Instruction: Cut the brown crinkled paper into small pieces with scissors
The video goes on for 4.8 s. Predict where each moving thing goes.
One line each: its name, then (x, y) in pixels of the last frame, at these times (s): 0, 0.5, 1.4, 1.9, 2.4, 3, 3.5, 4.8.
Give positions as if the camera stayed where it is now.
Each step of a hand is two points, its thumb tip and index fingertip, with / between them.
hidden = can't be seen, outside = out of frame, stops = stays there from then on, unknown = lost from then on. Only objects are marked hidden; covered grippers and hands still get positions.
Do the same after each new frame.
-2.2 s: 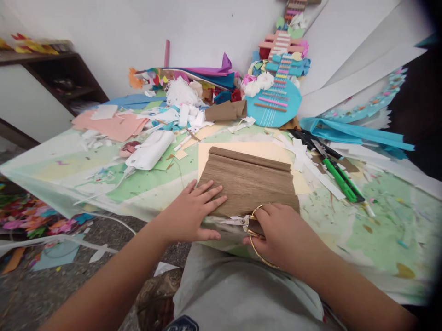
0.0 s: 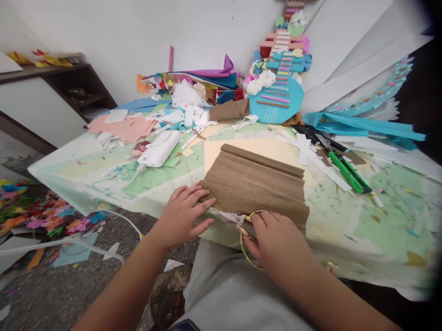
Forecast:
gold-handled scissors: (241, 221) (242, 220) (238, 219) (236, 218) (237, 218) (238, 219) (238, 221) (229, 214)
left hand: (209, 221)/(217, 201) (212, 223)/(219, 202) (211, 224)/(218, 201) (212, 223)/(217, 198) (218, 190)/(216, 191) (217, 191)/(216, 191) (217, 191)/(215, 190) (215, 185)/(215, 189)
right hand: (249, 233)/(251, 227) (251, 233)/(253, 227) (243, 232)/(253, 230) (242, 229)/(247, 225) (245, 229)/(249, 225) (247, 230)/(254, 229) (244, 230)/(254, 229) (231, 226)/(242, 221)

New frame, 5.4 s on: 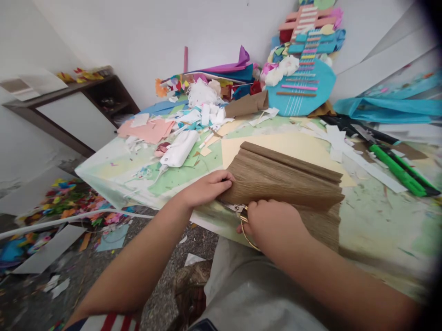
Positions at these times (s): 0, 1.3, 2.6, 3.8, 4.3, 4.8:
gold-handled scissors: (240, 211) (234, 207) (227, 199) (354, 126) (391, 267) (376, 288)
brown crinkled paper sheet: (287, 184) (292, 194) (294, 191) (326, 163) (321, 161) (321, 161)
brown crinkled paper strip: hidden (276, 177) (259, 160) (287, 192) (311, 204) (305, 222)
left hand: (230, 184)/(235, 186) (230, 178)/(231, 178) (222, 171)/(222, 173) (281, 202)/(279, 200) (330, 238)/(335, 257) (322, 277)/(312, 249)
right hand: (243, 223)/(256, 220) (227, 225)/(245, 213) (226, 212)/(241, 208) (352, 133)/(357, 134) (381, 272)/(371, 283) unknown

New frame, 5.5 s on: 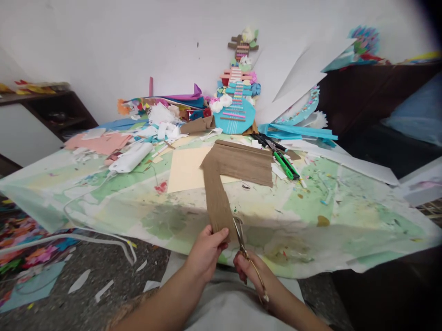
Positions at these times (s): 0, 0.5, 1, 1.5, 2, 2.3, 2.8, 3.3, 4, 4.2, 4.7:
brown crinkled paper strip: (217, 199) (215, 199) (214, 200) (211, 200) (207, 200) (207, 199) (198, 201) (198, 201) (204, 207) (204, 206) (208, 206)
left hand: (230, 227)/(226, 226) (230, 226)/(225, 222) (234, 229)/(228, 225) (232, 232)/(229, 229) (229, 229)/(225, 229) (228, 229)/(224, 229) (224, 227)/(223, 227) (225, 226)/(222, 229) (232, 236)/(228, 239) (232, 238)/(229, 242) (224, 227)/(223, 227)
right hand: (239, 254)/(239, 268) (232, 256)/(237, 263) (234, 257)/(238, 266) (233, 259)/(239, 269) (230, 258)/(235, 267) (229, 260)/(237, 269) (229, 263)/(238, 271) (230, 265)/(241, 274) stops

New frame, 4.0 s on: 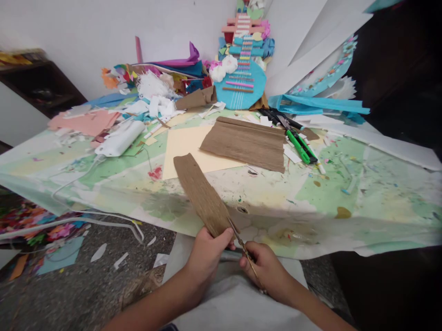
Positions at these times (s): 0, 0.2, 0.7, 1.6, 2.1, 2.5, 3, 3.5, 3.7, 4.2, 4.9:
brown crinkled paper strip: (203, 197) (203, 196) (208, 195) (206, 199) (209, 199) (214, 201) (214, 208) (213, 203) (212, 203) (209, 202) (209, 200)
left hand: (235, 230)/(231, 233) (235, 231)/(232, 235) (226, 220)/(225, 218) (229, 225)/(228, 222) (231, 228)/(232, 224) (236, 233)/(236, 232) (240, 241)/(240, 240) (221, 220)/(224, 218) (226, 220)/(225, 218) stops
right hand: (235, 260)/(247, 266) (235, 259)/(244, 266) (235, 259)/(249, 266) (234, 254)/(245, 261) (236, 253)/(239, 258) (241, 259)/(242, 259) (246, 263)/(243, 260) (236, 255)/(240, 255) (234, 250)/(234, 252) (232, 250)/(240, 256) (231, 251)/(240, 254)

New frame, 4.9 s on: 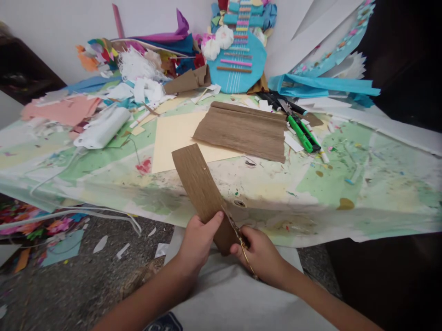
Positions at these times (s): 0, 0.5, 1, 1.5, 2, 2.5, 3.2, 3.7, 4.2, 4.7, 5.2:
gold-handled scissors: (238, 234) (238, 233) (238, 229) (237, 226) (241, 224) (236, 219) (236, 204) (238, 194) (237, 204) (251, 200) (253, 188)
brown crinkled paper strip: (204, 194) (204, 196) (208, 198) (208, 192) (198, 190) (208, 185) (207, 167) (212, 165) (208, 176) (224, 174) (225, 164)
left hand: (223, 212)/(223, 209) (224, 211)/(225, 209) (226, 211)/(226, 211) (224, 202)/(222, 203) (219, 200)/(217, 199) (224, 195)/(222, 193) (227, 181)/(226, 182) (229, 179)/(228, 183) (228, 189)/(226, 191) (242, 188)/(239, 191) (246, 177)/(241, 177)
right hand: (228, 245)/(238, 247) (228, 244)/(240, 248) (227, 241)/(241, 245) (226, 239)/(238, 241) (229, 239)/(240, 238) (222, 227)/(235, 229) (222, 213)/(235, 219) (230, 204)/(228, 211) (228, 225)/(231, 223) (242, 219)/(237, 213) (242, 204)/(239, 202)

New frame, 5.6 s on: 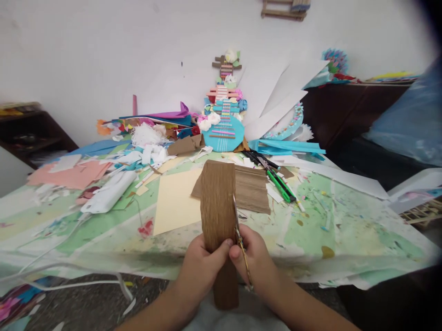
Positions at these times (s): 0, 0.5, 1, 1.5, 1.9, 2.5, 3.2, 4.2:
gold-handled scissors: (239, 237) (230, 228) (233, 228) (246, 212) (255, 203) (279, 175) (242, 177) (247, 174)
brown crinkled paper strip: (220, 226) (211, 221) (214, 229) (218, 229) (220, 232) (194, 232) (193, 227) (190, 229)
left hand: (234, 240)/(232, 242) (226, 235)/(224, 236) (230, 243)/(225, 245) (228, 233)/(224, 237) (230, 238)/(227, 240) (201, 226)/(200, 236) (200, 226)/(199, 241) (193, 233)/(195, 251)
right hand: (232, 250)/(228, 246) (220, 240)/(221, 238) (222, 243)/(225, 239) (245, 216)/(240, 228) (238, 206)/(241, 211) (268, 178)/(266, 181) (219, 194)/(232, 185) (226, 191)/(235, 184)

